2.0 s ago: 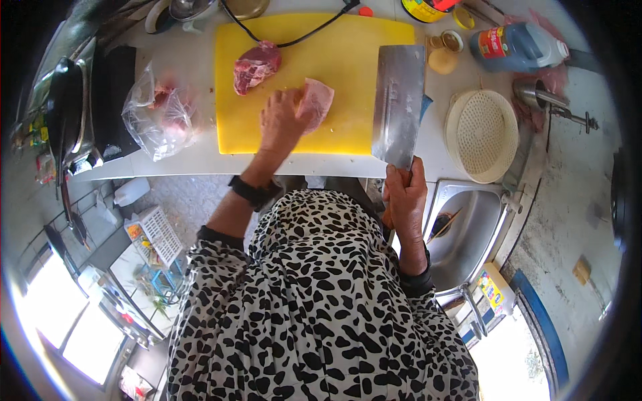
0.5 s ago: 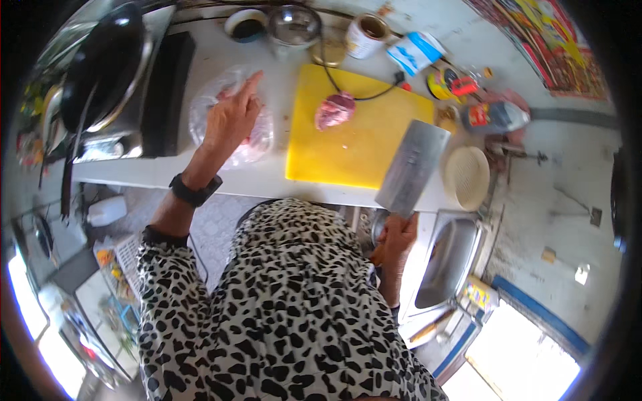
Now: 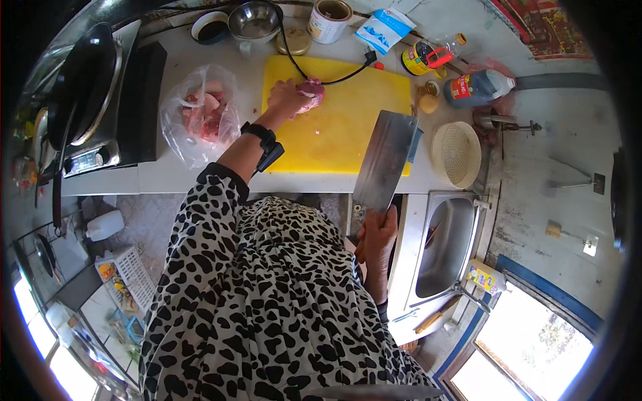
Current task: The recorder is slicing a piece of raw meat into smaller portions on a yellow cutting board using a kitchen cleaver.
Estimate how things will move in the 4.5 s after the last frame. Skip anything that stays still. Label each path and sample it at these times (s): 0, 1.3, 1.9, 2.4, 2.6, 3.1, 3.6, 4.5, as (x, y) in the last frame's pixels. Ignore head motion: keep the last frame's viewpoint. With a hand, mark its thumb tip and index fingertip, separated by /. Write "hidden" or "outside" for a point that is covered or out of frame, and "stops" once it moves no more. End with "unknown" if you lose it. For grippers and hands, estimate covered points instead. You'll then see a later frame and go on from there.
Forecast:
steel kitchen cleaver: (385, 161) (346, 129) (348, 139) (342, 124) (328, 107) (345, 128) (326, 115) (329, 121)
dark red chunk of raw meat: (306, 96) (327, 128) (318, 133) stops
left hand: (302, 102)/(293, 88) (339, 139)/(343, 128) (338, 140)/(346, 127) (339, 138)/(343, 129) stops
right hand: (370, 209)/(373, 213) (365, 178)/(373, 158) (369, 184)/(375, 165) (367, 163)/(368, 154) (356, 146)/(358, 141) (376, 170)/(375, 154) (357, 154)/(355, 141) (360, 159)/(358, 144)

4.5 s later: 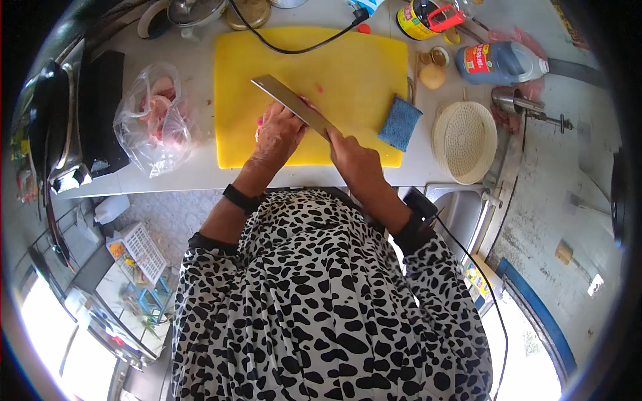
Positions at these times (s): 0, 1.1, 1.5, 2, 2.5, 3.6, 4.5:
steel kitchen cleaver: (292, 103) (274, 91) (306, 120) (295, 106) (329, 113) (303, 125) (305, 124)
left hand: (308, 126)/(309, 111) (305, 128)/(307, 114) (299, 127)/(300, 115) (301, 129)/(303, 116) (298, 127)/(301, 114) (298, 136)/(303, 121) (298, 133)/(303, 121)
right hand: (333, 147)/(330, 128) (321, 133)/(321, 119) (346, 169)/(348, 149) (332, 149)/(334, 137) (354, 161)/(356, 144) (336, 175)/(338, 156) (343, 177)/(344, 155)

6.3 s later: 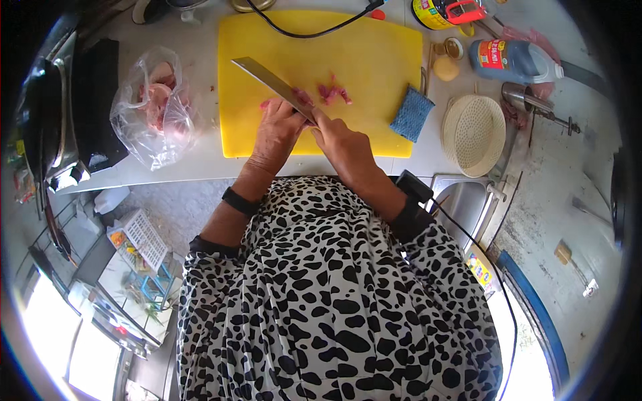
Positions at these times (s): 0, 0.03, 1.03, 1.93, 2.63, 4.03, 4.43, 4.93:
steel kitchen cleaver: (274, 84) (272, 83) (305, 110) (311, 114) (310, 73) (303, 107) (300, 109) (282, 79)
left hand: (309, 124)/(312, 112) (308, 123)/(312, 112) (297, 124)/(308, 112) (299, 125)/(307, 115) (296, 127)/(303, 118) (296, 127)/(303, 117) (291, 124)/(302, 110) (289, 126)/(299, 114)
right hand: (317, 135)/(318, 115) (317, 134)/(319, 114) (339, 164)/(344, 141) (351, 172)/(355, 149) (328, 127)/(338, 112) (346, 164)/(350, 137) (338, 165)/(343, 138) (313, 127)/(317, 101)

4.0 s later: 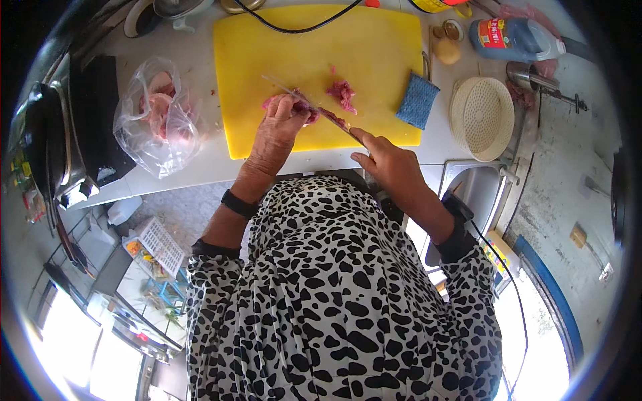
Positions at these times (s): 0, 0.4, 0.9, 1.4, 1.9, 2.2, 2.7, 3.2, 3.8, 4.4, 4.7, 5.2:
steel kitchen cleaver: (306, 103) (303, 105) (283, 76) (313, 112) (254, 85) (312, 79) (314, 114) (318, 109) (321, 109) (316, 71) (318, 105) (284, 68)
left hand: (301, 124)/(308, 113) (296, 122)/(307, 107) (295, 123)/(303, 111) (298, 122)/(307, 109) (294, 124)/(305, 109) (295, 121)/(304, 109) (298, 125)/(308, 110) (306, 122)/(310, 113) (309, 121)/(312, 113) (300, 117)/(309, 105) (305, 115)/(311, 103) (307, 112)/(315, 100)
right hand: (354, 158)/(357, 130) (347, 159)/(350, 132) (319, 122)/(320, 96) (358, 167)/(359, 138) (304, 127)/(306, 101) (340, 136)/(347, 114) (356, 175)/(360, 146) (353, 171)/(359, 140) (353, 173)/(362, 141) (343, 139)/(349, 112) (356, 169)/(361, 141) (325, 119)/(331, 97)

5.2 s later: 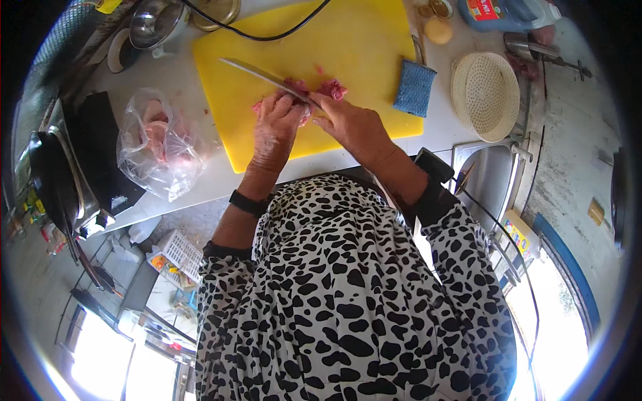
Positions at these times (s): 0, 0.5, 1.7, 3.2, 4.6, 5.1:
steel kitchen cleaver: (267, 77) (306, 97) (307, 82) (288, 106) (244, 96) (292, 93)
dark red chunk of raw meat: (286, 106) (285, 108) (287, 110) (280, 117) stops
left hand: (299, 117)/(305, 104) (294, 119)/(300, 102) (291, 122)/(296, 104) (292, 128)/(296, 114) (287, 136)/(291, 124) (288, 130)/(285, 120)
right hand: (317, 122)/(320, 98) (360, 148)/(357, 123) (359, 134)/(357, 111) (334, 151)/(331, 127) (296, 133)/(296, 114) (339, 143)/(340, 119)

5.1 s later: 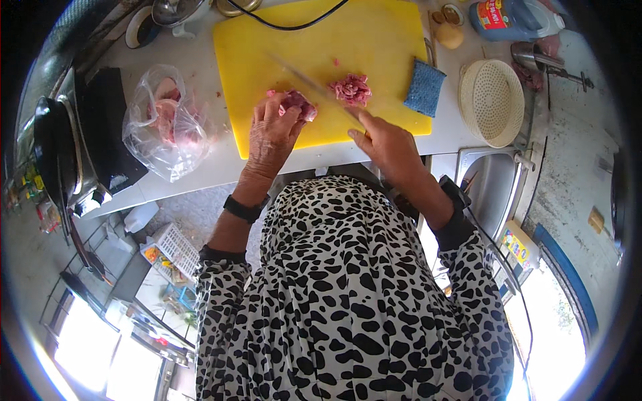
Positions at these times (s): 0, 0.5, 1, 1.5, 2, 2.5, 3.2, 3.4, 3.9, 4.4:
steel kitchen cleaver: (309, 82) (304, 103) (265, 79) (305, 82) (303, 109) (254, 83) (286, 96) (284, 104) (238, 92) (298, 93)
right hand: (352, 135)/(353, 111) (359, 150)/(354, 122) (313, 112)/(308, 91) (353, 128)/(352, 105) (359, 154)/(355, 128) (310, 117)/(303, 95) (347, 133)/(340, 108) (350, 133)/(338, 109) (300, 112)/(300, 98) (354, 130)/(351, 108)

